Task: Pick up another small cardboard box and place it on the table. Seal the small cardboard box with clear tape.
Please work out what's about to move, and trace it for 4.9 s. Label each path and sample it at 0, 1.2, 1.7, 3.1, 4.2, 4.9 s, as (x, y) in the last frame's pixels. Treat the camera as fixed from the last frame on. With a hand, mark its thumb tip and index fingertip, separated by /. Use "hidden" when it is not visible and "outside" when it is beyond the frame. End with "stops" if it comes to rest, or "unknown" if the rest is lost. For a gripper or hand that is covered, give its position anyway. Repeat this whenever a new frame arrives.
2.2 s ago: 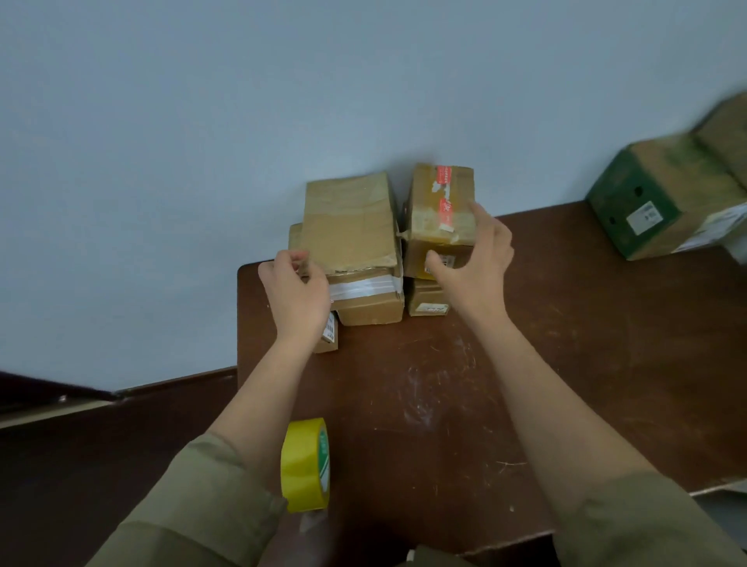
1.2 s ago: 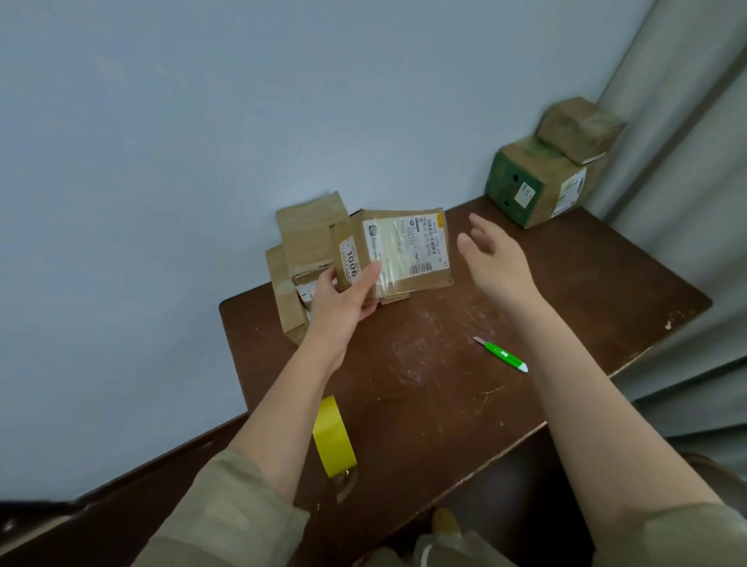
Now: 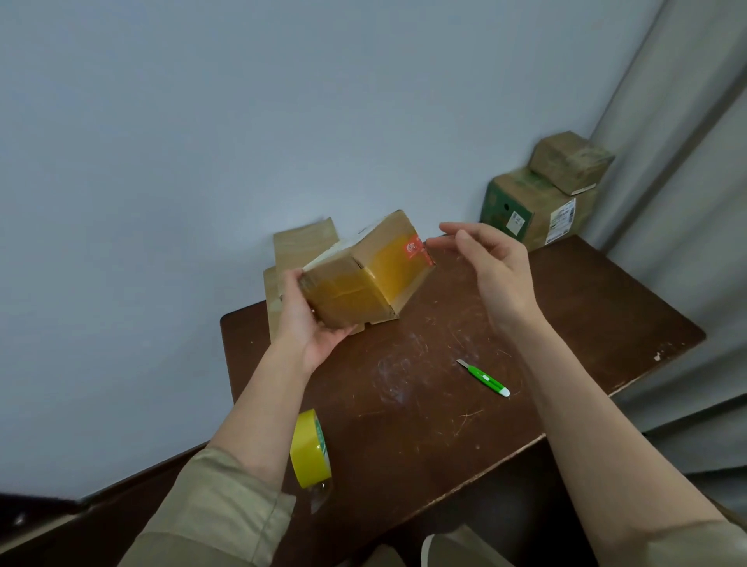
small cardboard box with red tape: (365, 271) (418, 278) (424, 369) (422, 375) stops
yellowish roll of clear tape: (310, 449) (310, 449) (310, 449) (310, 443) (402, 371) (484, 296)
left hand: (310, 267)/(332, 276) (349, 261)/(379, 266) (375, 348)/(391, 364) (276, 474)/(289, 458) (357, 422)/(359, 400) (423, 367)/(423, 357)
right hand: (461, 230)/(439, 227) (477, 281)/(467, 260) (463, 361)/(462, 352) (281, 494)/(303, 475) (386, 345)/(394, 363) (451, 319)/(482, 269)

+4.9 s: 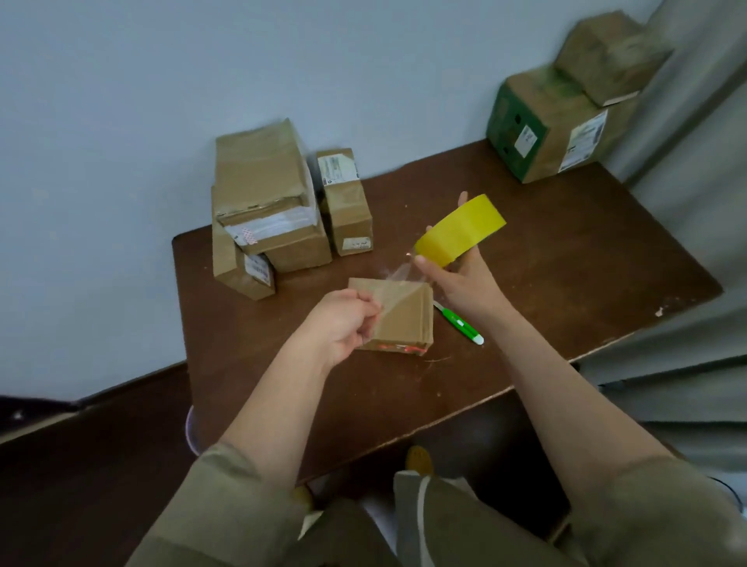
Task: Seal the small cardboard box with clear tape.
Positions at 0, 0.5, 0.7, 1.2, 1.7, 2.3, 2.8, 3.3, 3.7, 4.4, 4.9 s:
small cardboard box with red tape: (396, 314) (390, 317) (386, 336) (383, 335) (376, 338) (376, 341) (373, 337) (373, 329) stops
yellowish roll of clear tape: (460, 230) (428, 250) (433, 273) (397, 267) (390, 269) (399, 256) (398, 249) (412, 251) (421, 218) (405, 229) (389, 242)
left hand: (378, 312)/(377, 301) (363, 313)/(371, 313) (355, 304)/(358, 306) (330, 318)/(317, 298) (326, 316)/(315, 294) (329, 317)/(325, 292) (330, 313)/(331, 289) (329, 273)/(336, 277) (331, 280)/(333, 287) (325, 294)/(332, 304) (310, 294)/(318, 300)
right hand: (416, 257)/(461, 195) (393, 276)/(420, 225) (392, 295)/(435, 243) (370, 308)/(393, 238) (341, 306)/(384, 228) (352, 302)/(390, 249) (352, 291)/(388, 261) (383, 258)/(425, 217) (379, 248)/(395, 221) (372, 251)/(370, 237) (363, 257)/(367, 263)

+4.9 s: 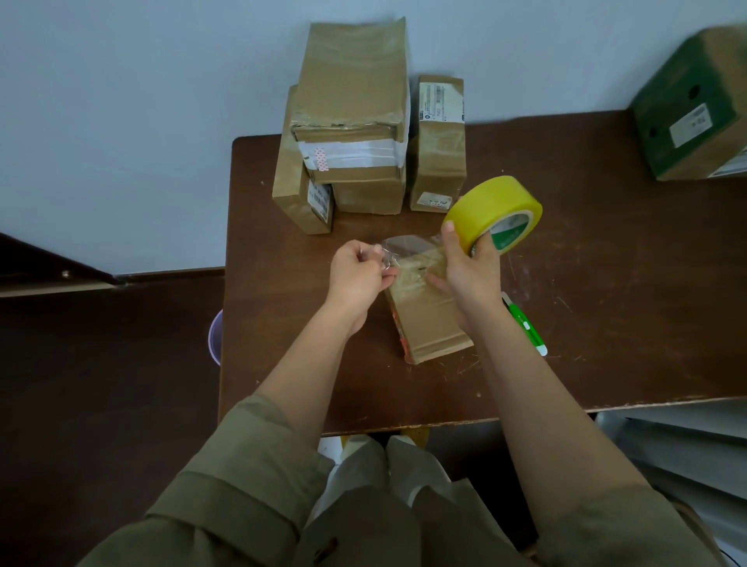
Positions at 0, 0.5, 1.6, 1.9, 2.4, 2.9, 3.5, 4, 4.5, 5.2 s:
yellowish roll of clear tape: (494, 215) (484, 213) (479, 198) (488, 210) (510, 221) (518, 212) (505, 223) (508, 232) stops
left hand: (373, 246)/(381, 257) (394, 277)/(386, 259) (415, 266)/(371, 252) (418, 266)/(372, 249) (426, 269)/(396, 254) (395, 253)/(386, 259) (363, 264)/(370, 276) (365, 268)/(375, 282) (362, 269)/(371, 284) (375, 268)/(365, 267)
right hand: (449, 222)/(448, 230) (442, 218)/(442, 218) (435, 214)/(450, 181) (443, 230)/(449, 210) (463, 227)/(484, 199) (481, 217)/(490, 197) (451, 230)/(460, 227) (458, 234)/(459, 231) (452, 235)/(455, 235) (455, 235)/(454, 244)

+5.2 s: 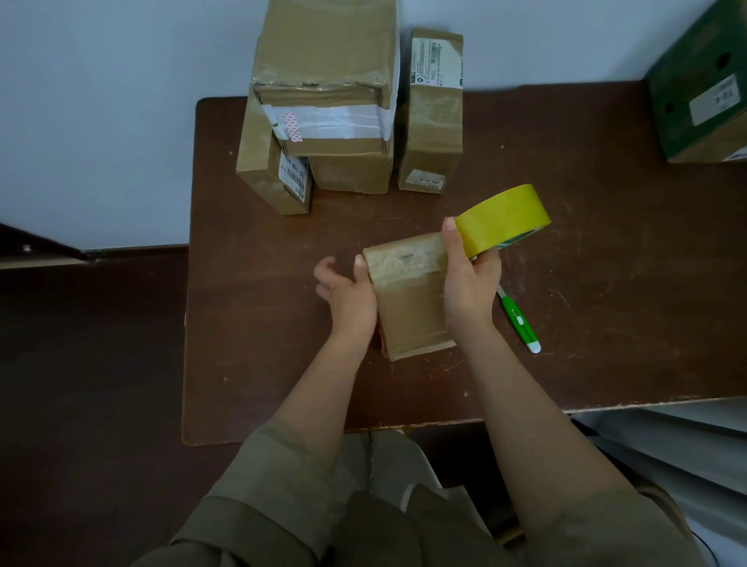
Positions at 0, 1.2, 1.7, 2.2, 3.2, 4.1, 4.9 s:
small cardboard box with red tape: (411, 296) (426, 300) (425, 303) (396, 300) (394, 297) (375, 302) (385, 298)
yellowish roll of clear tape: (502, 220) (500, 239) (497, 242) (490, 241) (462, 223) (421, 238) (508, 226)
left hand: (357, 256)/(346, 255) (432, 197)/(418, 225) (444, 201)/(420, 241) (384, 205)/(379, 254) (406, 280)/(361, 213) (375, 291)/(352, 246) (373, 293)/(358, 243)
right hand: (447, 222)/(446, 232) (489, 210)/(452, 214) (467, 220)/(444, 223) (467, 217)/(466, 218) (409, 207)/(428, 197) (359, 238)/(387, 191) (439, 226)/(498, 187)

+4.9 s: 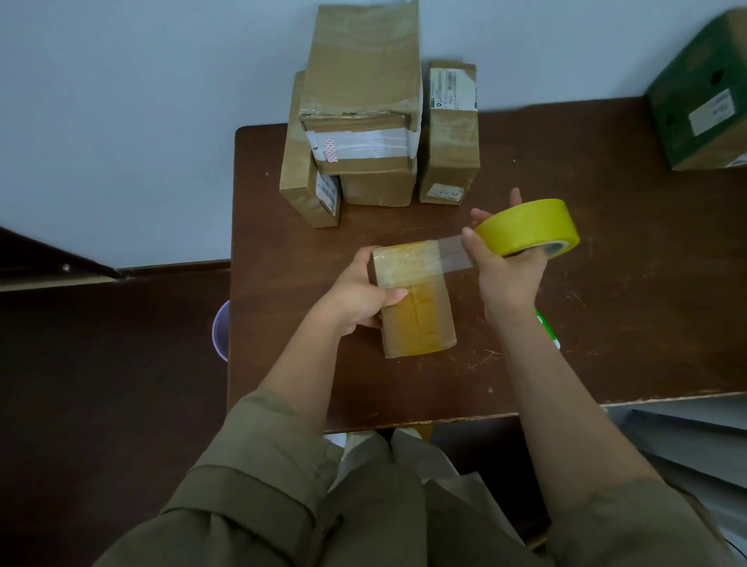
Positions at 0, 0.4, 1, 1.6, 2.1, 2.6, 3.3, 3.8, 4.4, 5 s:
small cardboard box with red tape: (414, 299) (415, 300) (417, 300) (426, 314) (415, 301) (415, 287) (428, 280) (427, 280) (423, 280) (425, 289)
yellowish roll of clear tape: (526, 230) (522, 233) (494, 242) (494, 249) (477, 236) (464, 214) (519, 215) (517, 223) (503, 229) (503, 235)
left hand: (404, 294)/(388, 250) (404, 294)/(388, 249) (394, 213)/(374, 240) (437, 227)/(420, 251) (394, 215)/(400, 215) (420, 270)/(354, 244) (406, 287)/(410, 268) (407, 285)/(409, 264) (403, 286)/(365, 248) (435, 203)/(416, 231)
right hand: (464, 232)/(516, 196) (460, 239)/(503, 200) (441, 249)/(459, 224) (442, 260)/(458, 231) (453, 229)/(444, 231) (421, 210)/(460, 171) (475, 207)/(489, 205) (469, 225)/(484, 224) (454, 236)/(468, 237) (454, 234)/(465, 242)

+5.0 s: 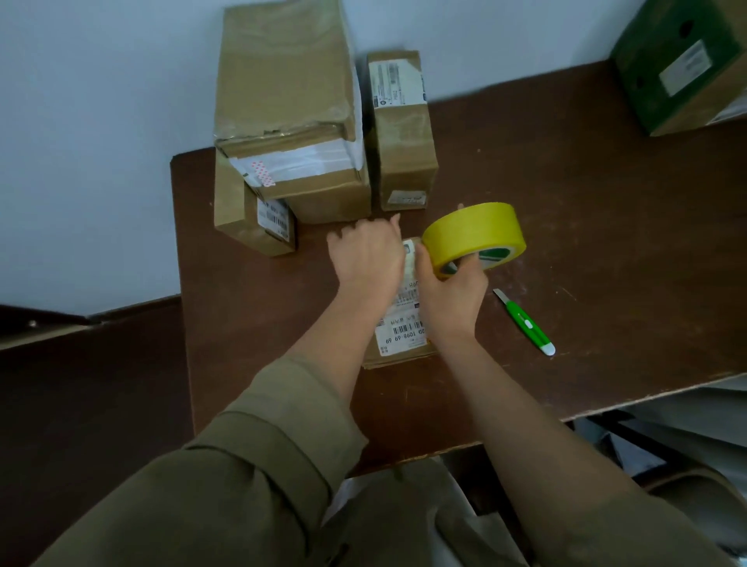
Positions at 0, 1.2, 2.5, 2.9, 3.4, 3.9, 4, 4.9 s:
small cardboard box with red tape: (399, 307) (410, 326) (399, 311) (399, 311) (395, 310) (400, 313) (403, 319) (411, 333)
yellowish roll of clear tape: (474, 238) (441, 223) (500, 244) (489, 254) (483, 257) (477, 256) (474, 252) (438, 223)
left hand: (394, 212)/(380, 244) (430, 301)/(391, 257) (396, 310)/(377, 274) (397, 312)/(379, 273) (375, 261)/(344, 225) (414, 217)/(391, 260) (420, 226)/(392, 261) (398, 257)/(395, 266)
right hand: (420, 245)/(434, 251) (372, 212)/(431, 162) (431, 239)/(487, 189) (427, 249)/(483, 206) (428, 251)/(483, 211) (426, 253)/(477, 216) (425, 256)/(473, 215) (432, 226)/(424, 258)

